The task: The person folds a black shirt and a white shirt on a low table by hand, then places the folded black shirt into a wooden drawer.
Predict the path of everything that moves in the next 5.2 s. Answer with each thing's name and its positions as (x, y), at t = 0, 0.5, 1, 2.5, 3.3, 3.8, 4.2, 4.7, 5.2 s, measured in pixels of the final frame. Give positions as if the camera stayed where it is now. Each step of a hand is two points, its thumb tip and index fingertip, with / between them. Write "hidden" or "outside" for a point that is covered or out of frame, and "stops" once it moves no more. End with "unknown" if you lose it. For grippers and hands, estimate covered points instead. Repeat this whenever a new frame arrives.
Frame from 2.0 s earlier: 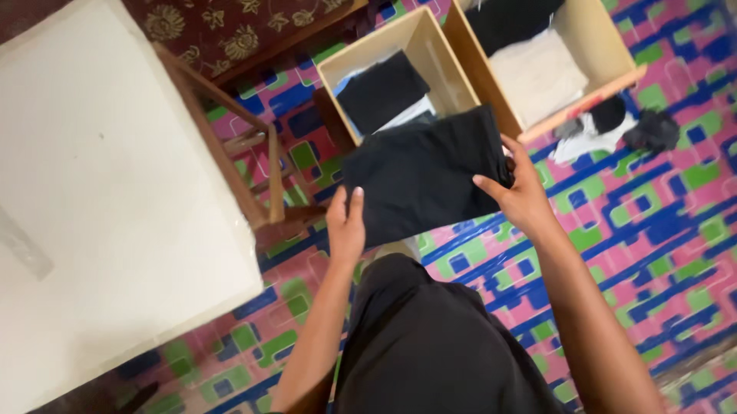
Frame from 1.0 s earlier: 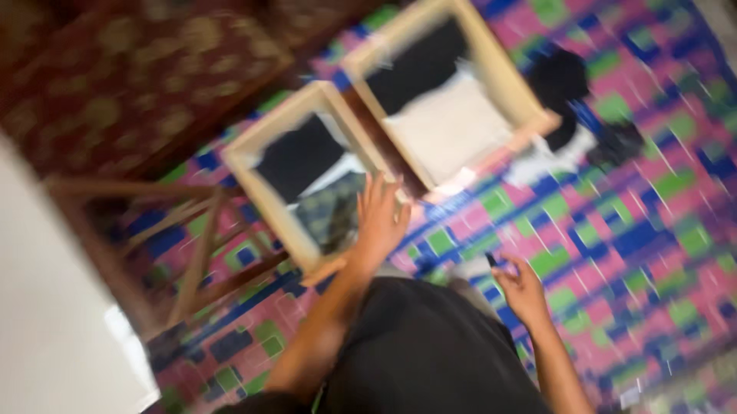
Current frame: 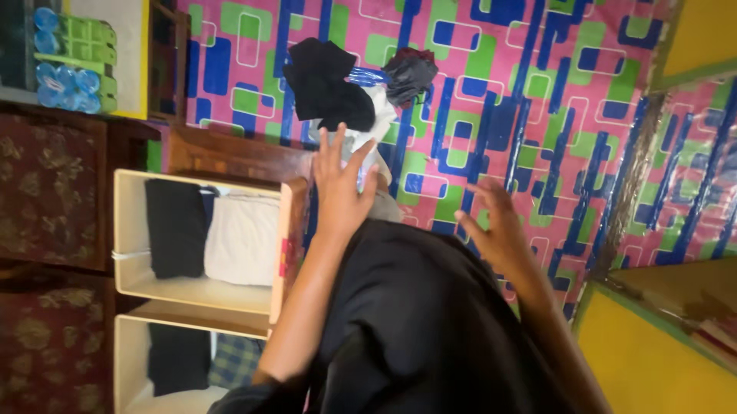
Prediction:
white T-shirt: (374, 124) (374, 124) (374, 124) (374, 124) (470, 119) (428, 110) (443, 120) (420, 114) (297, 136)
small cream cloth: hidden hidden hidden hidden hidden (397, 60) (344, 48) stops
dark gray garment with red trim: (409, 76) (409, 76) (409, 76) outside outside stops
left hand: (374, 170)/(372, 143) outside outside (364, 60)/(358, 64) (430, 114)/(432, 126) (404, 92)/(406, 95) (397, 113)/(396, 111) (377, 150)/(369, 143) (376, 316)/(373, 310)
right hand: (459, 217)/(471, 186) (475, 74)/(484, 49) (417, 20)/(414, 13) (385, 2)/outside (443, 76)/(444, 77) (444, 47)/(442, 50) (444, 62)/(435, 52) (379, 92)/(376, 94) (257, 134)/(253, 142)

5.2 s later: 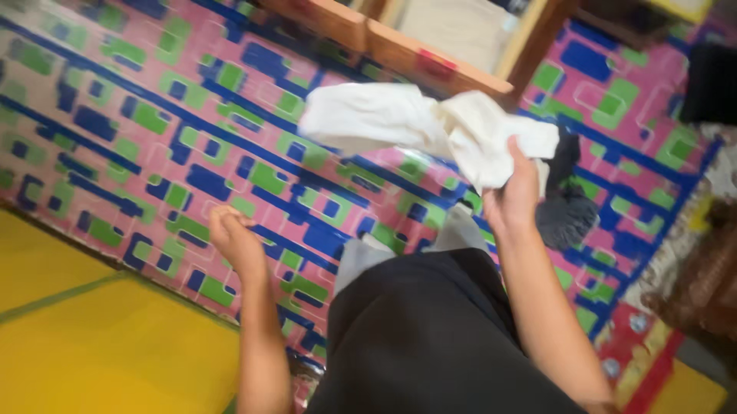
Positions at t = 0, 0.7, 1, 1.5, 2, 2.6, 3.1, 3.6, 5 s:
white T-shirt: (432, 127) (168, 123) (136, 31) (76, 29) outside outside outside outside outside
left hand: (232, 212)/(240, 209) (214, 170)/(186, 148) (140, 133)/(148, 136) (73, 28)/(113, 27) outside outside outside outside outside
right hand: (511, 138)/(499, 127) (138, 70)/(133, 60) outside outside outside outside outside unknown

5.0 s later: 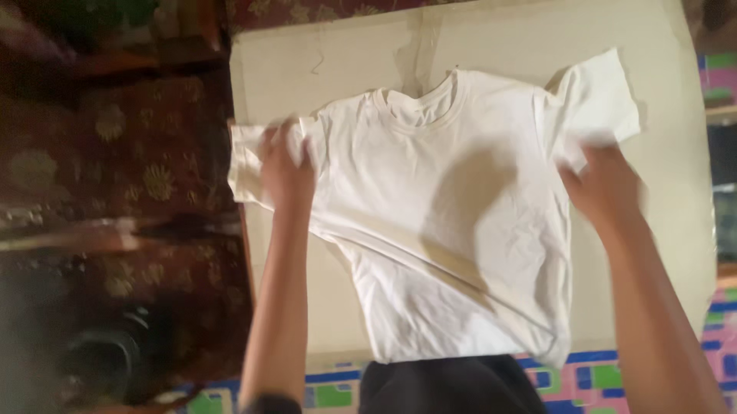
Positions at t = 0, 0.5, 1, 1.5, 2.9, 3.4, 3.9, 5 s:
white T-shirt: (443, 219) (440, 247) (443, 267) (472, 240) (534, 247) (515, 236) (503, 215) (560, 179)
left hand: (303, 140)/(289, 119) (318, 144)/(313, 135) (378, 375)/(343, 361) (376, 366)/(344, 342) (422, 386)/(426, 372) (422, 405)/(426, 394) (387, 337)/(384, 331) (311, 133)/(289, 125)
right hand: (555, 172)/(571, 152) (529, 96)/(538, 91) (526, 336)/(550, 310) (581, 363)/(609, 352) (696, 339)/(696, 330) (662, 353)/(659, 345) (537, 300)/(542, 270) (353, 196)/(342, 175)

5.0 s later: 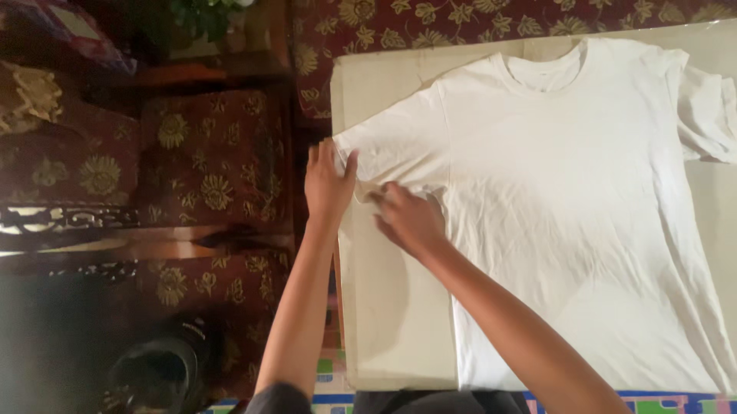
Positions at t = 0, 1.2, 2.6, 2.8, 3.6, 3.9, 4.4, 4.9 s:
white T-shirt: (564, 219) (501, 250) (427, 279) (428, 280) (415, 281) (421, 278) (422, 283) (468, 275)
left hand: (355, 161)/(338, 154) (361, 157)/(348, 129) (514, 175)/(514, 142) (515, 176)/(514, 146) (556, 234)/(561, 224) (438, 193)/(433, 170) (358, 149)/(349, 134) (387, 164)/(374, 140)
right hand: (384, 216)/(377, 197) (503, 148)/(507, 114) (639, 210)/(668, 188) (636, 161)/(652, 157) (606, 212)/(623, 197) (531, 175)/(545, 146) (476, 144)/(490, 126) (472, 150)/(483, 118)

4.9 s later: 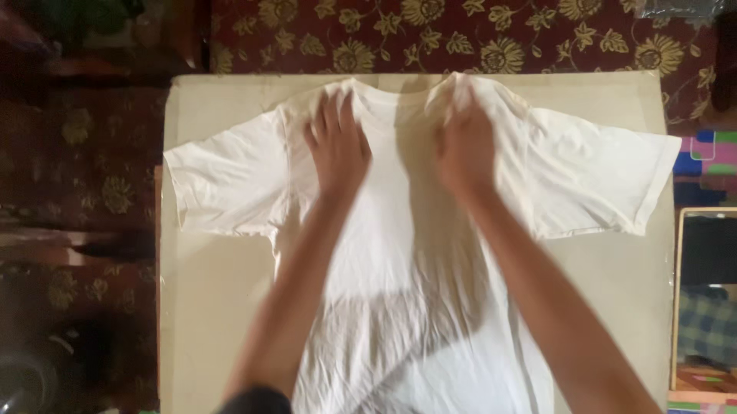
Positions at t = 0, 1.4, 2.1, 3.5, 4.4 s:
white T-shirt: (403, 259) (403, 259) (524, 182) (595, 345) (585, 295)
left hand: (355, 121)/(342, 89) (336, 234)/(307, 206) (397, 291)/(382, 265) outside (429, 370)/(418, 339)
right hand: (452, 116)/(470, 80) (642, 222)/(670, 192) (623, 332)/(643, 322) outside (645, 383)/(663, 354)

